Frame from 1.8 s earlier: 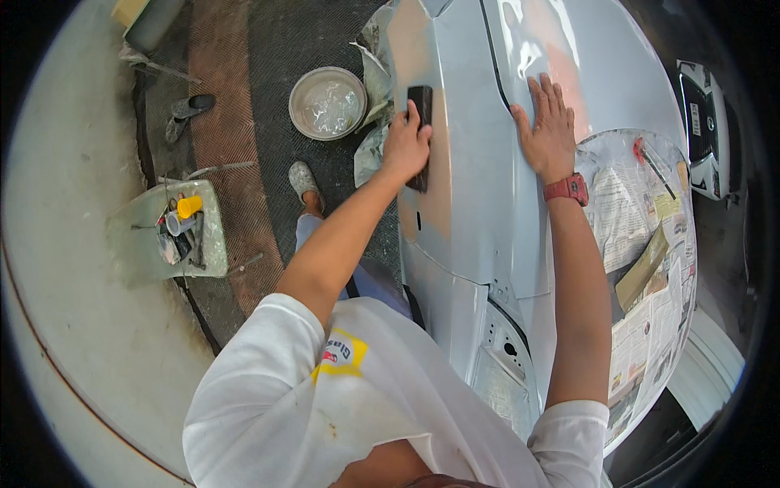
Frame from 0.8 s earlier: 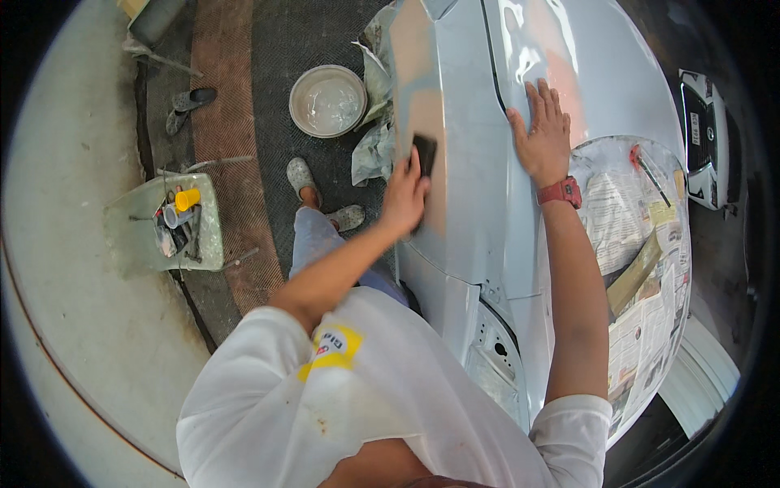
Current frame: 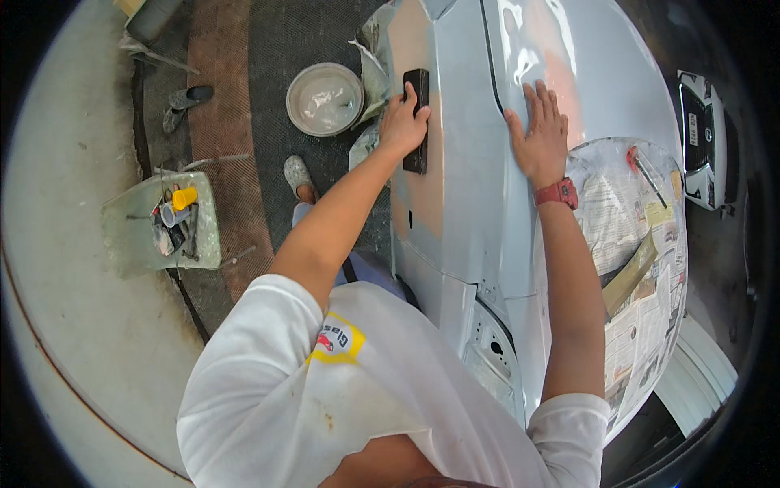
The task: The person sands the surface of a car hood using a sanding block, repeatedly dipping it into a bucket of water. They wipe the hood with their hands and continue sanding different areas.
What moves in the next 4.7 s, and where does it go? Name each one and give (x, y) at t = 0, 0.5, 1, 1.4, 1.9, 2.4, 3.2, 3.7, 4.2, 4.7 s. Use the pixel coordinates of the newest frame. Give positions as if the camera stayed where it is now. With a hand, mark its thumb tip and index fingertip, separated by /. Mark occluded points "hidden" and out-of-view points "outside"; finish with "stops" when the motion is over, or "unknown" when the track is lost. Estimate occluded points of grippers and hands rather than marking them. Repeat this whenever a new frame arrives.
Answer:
black sanding block: (416, 121) (418, 123) (416, 144) (408, 154) (401, 151) (405, 142) (430, 202) (424, 194) (410, 175) (401, 152)
left hand: (427, 110)/(406, 86) (429, 111)/(409, 87) (427, 137)/(410, 106) (418, 149)/(403, 119) (413, 162)/(405, 130) (415, 140)/(401, 113) (440, 190)/(424, 154) (434, 191)/(420, 155) (418, 183)/(411, 149) (411, 166)/(402, 132)

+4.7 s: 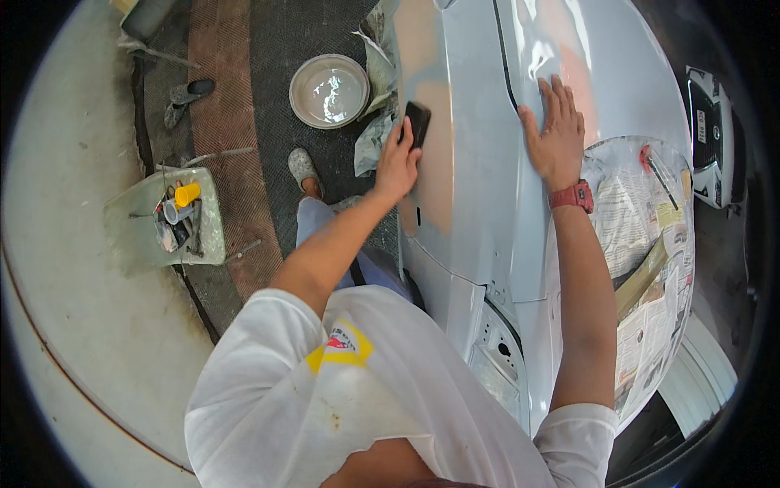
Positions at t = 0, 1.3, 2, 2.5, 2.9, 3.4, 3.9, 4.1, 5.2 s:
black sanding block: (408, 146) (418, 123) (421, 129) (415, 124) (425, 142) (414, 138) (405, 147) (424, 214) (429, 128)
left hand: (419, 161)/(410, 126) (433, 132)/(413, 96) (434, 120)/(414, 99) (432, 126)/(413, 105) (440, 140)/(424, 117) (429, 144)/(417, 120) (420, 153)/(410, 126) (429, 219)/(428, 188) (444, 127)/(421, 93)

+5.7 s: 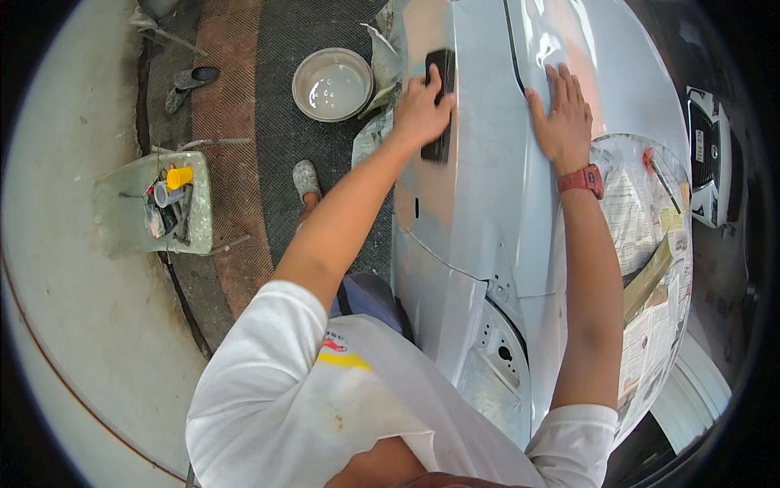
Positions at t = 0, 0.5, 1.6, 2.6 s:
black sanding block: (438, 106) (425, 119) (421, 188) (441, 174)
left hand: (454, 105)/(430, 74) (440, 126)/(424, 89) (423, 194)/(423, 160) (452, 166)/(437, 126)

